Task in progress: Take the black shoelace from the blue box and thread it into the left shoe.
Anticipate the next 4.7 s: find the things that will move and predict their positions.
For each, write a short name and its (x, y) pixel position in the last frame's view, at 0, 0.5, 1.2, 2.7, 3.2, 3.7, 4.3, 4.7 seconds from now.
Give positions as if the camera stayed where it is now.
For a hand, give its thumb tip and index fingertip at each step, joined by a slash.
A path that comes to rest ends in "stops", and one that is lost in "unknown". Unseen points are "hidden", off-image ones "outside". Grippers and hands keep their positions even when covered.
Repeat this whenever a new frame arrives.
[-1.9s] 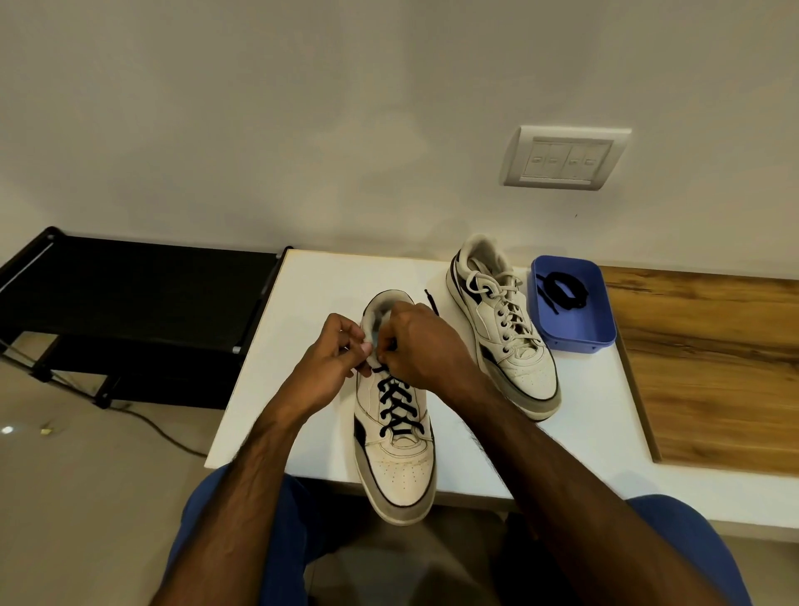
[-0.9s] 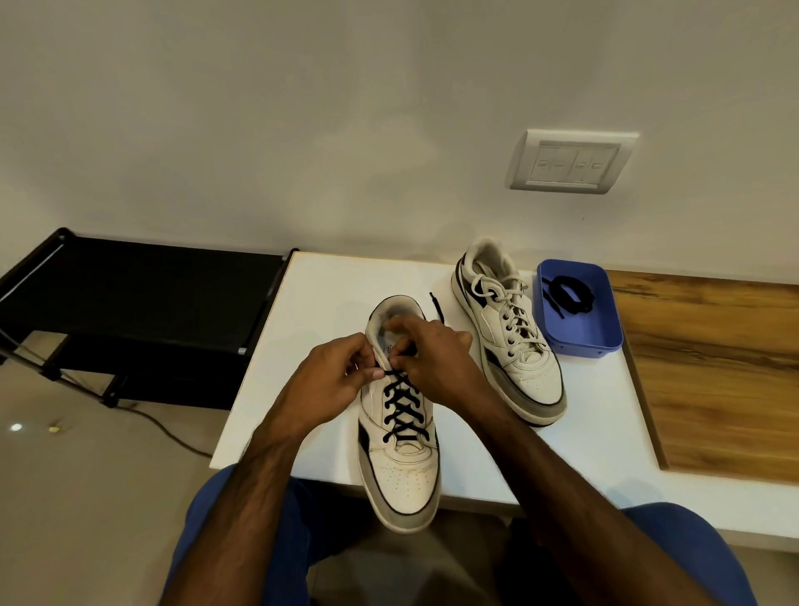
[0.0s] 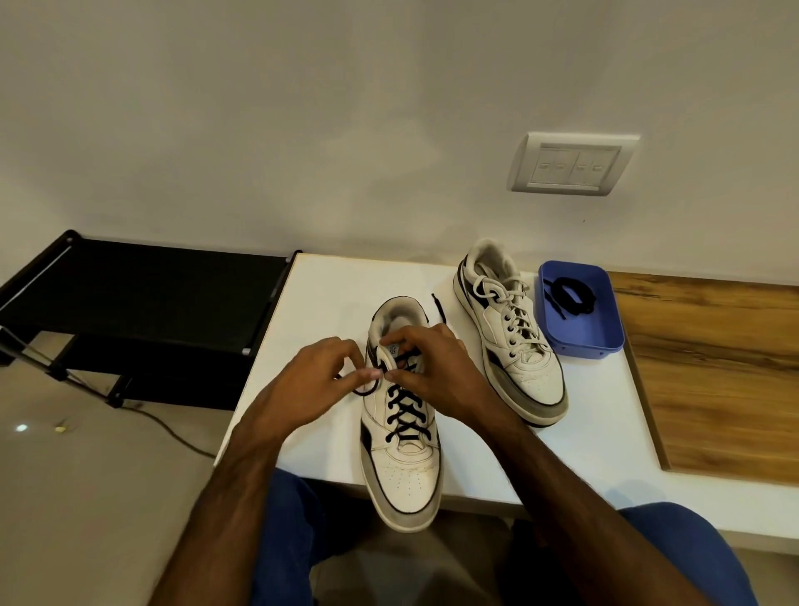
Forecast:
black shoelace: (406, 407) (405, 408) (403, 402) (405, 398) (414, 439) (411, 414) (409, 389) (407, 390)
left hand: (374, 372)/(360, 377) (386, 373)/(372, 379) (342, 350)/(334, 361) (283, 338)/(265, 346) (385, 256)/(363, 286) (414, 250)/(424, 261) (392, 316)/(388, 323) (391, 319)/(398, 333)
right hand: (384, 372)/(383, 338) (385, 372)/(384, 339) (420, 364)/(416, 340) (509, 335)/(517, 350) (424, 208)/(427, 249) (430, 203)/(402, 204) (423, 299)/(421, 310) (416, 309)/(412, 308)

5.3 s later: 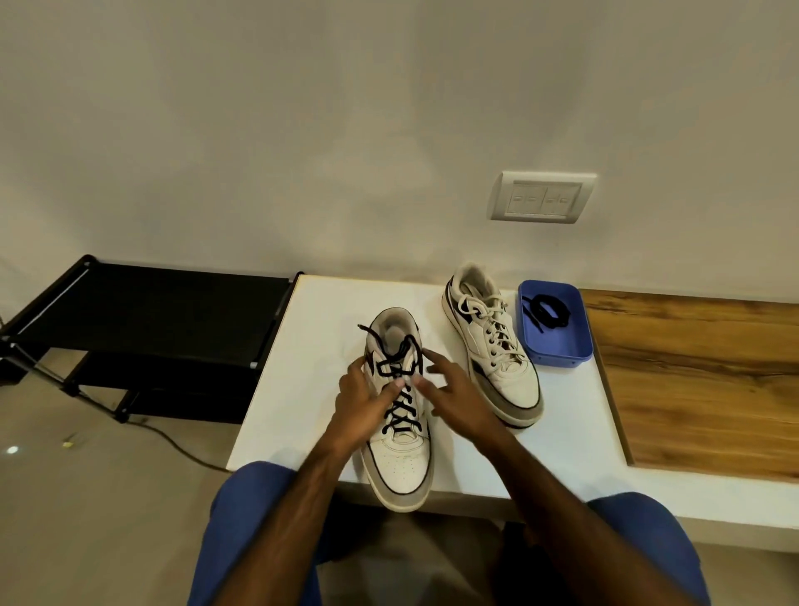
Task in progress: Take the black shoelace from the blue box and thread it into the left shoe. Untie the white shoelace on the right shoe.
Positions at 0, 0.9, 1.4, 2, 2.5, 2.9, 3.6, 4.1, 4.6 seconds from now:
white sneaker with black laces: (398, 415) (364, 329) stops
white sneaker with white laces: (494, 347) (494, 347) (489, 347) (448, 399) (427, 427) stops
white shoelace: (496, 330) (496, 330) (496, 330) (496, 330) (425, 399) (420, 389) (424, 401) (430, 410) (428, 401)
left hand: (403, 371)/(374, 355) (383, 316)/(375, 292) (477, 329)/(463, 293) (430, 359)/(430, 334) (396, 362)/(405, 349) (365, 336)/(372, 324) (364, 351)/(355, 328) (416, 356)/(413, 357) (400, 361)/(414, 362)
right hand: (411, 375)/(420, 349) (415, 309)/(427, 284) (484, 340)/(507, 316) (430, 396)/(464, 372) (435, 366)/(441, 353) (443, 367)/(437, 366) (497, 356)/(509, 336) (420, 374)/(419, 373) (436, 361)/(434, 361)

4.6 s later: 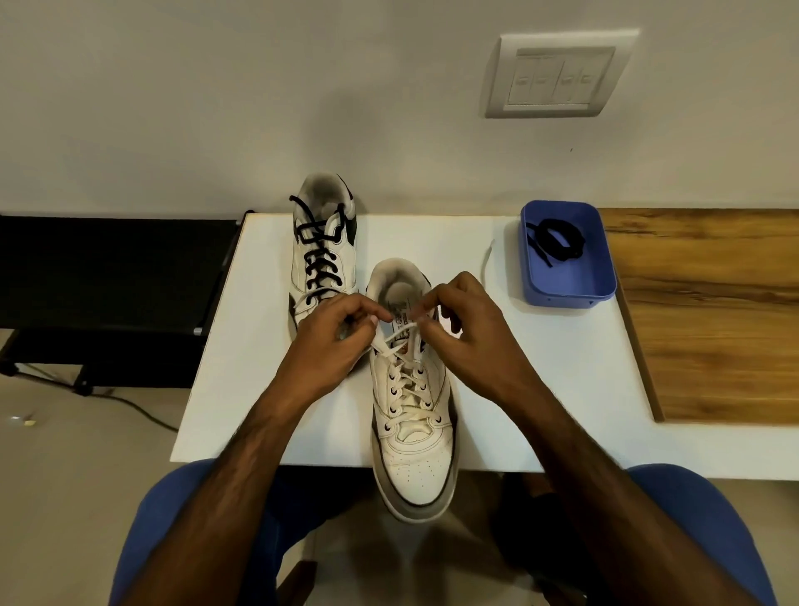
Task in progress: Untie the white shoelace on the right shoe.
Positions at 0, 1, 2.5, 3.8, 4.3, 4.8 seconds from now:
left hand: (371, 319)/(389, 319) (374, 318)/(390, 319) (373, 315)/(390, 315) (411, 338)/(404, 335) (416, 340)/(413, 331) (369, 320)/(361, 319)
right hand: (418, 317)/(415, 317) (399, 323)/(406, 319) (400, 330)/(398, 321) (477, 307)/(480, 323) (418, 315)/(424, 310) (431, 317)/(433, 300)

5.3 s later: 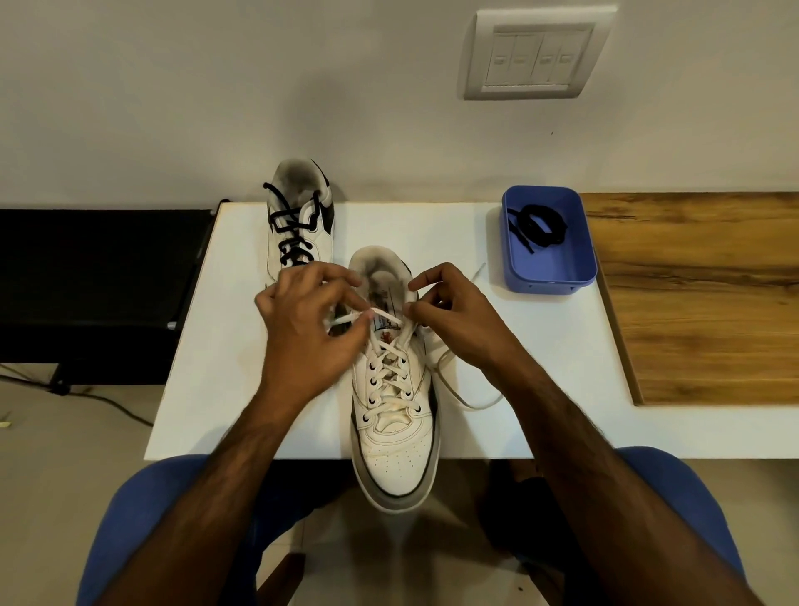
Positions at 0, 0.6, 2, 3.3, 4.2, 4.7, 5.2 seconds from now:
left hand: (364, 312)/(358, 311) (359, 309)/(348, 312) (379, 321)/(376, 308) (355, 310)/(368, 304) stops
right hand: (408, 305)/(410, 287) (406, 304)/(410, 287) (407, 304)/(410, 286) (374, 340)/(372, 332) (402, 317)/(402, 317) (398, 315)/(400, 311) (396, 316)/(398, 310)

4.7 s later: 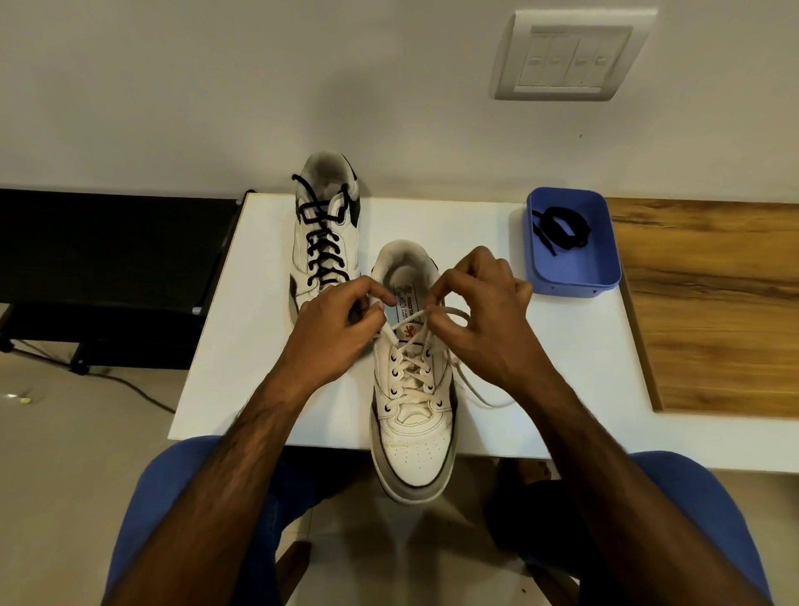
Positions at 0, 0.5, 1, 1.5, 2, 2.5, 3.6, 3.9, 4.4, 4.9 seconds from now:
left hand: (379, 303)/(395, 302) (378, 303)/(394, 302) (379, 303)/(395, 302) (378, 304)/(393, 303) (376, 304)/(393, 303) (378, 303)/(393, 304) (379, 303)/(394, 303) (379, 303)/(395, 303) (413, 342)/(411, 328) (419, 338)/(412, 331)
right hand: (425, 308)/(426, 305) (422, 309)/(424, 304) (401, 323)/(405, 317) (401, 323)/(404, 315) (398, 326)/(402, 319) (400, 323)/(405, 315) (420, 309)/(424, 302) (400, 327)/(402, 319) (449, 290)/(465, 310) (445, 297)/(449, 322)

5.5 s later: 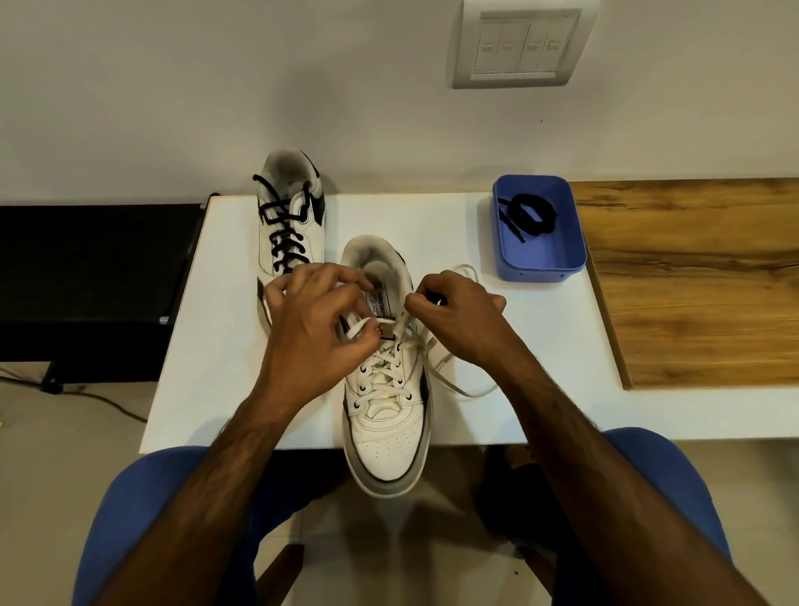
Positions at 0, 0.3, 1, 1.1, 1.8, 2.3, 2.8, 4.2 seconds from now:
white shoelace: (386, 361) (385, 362) (383, 364) (381, 362) (382, 362) (380, 363) (379, 364) (370, 371)
left hand: (368, 318)/(360, 316) (390, 327)/(386, 310) (374, 318)/(367, 313) (356, 307)/(350, 304) (380, 318)/(375, 308) (374, 318)/(371, 306) (370, 314)/(368, 302) (320, 327)/(300, 343)

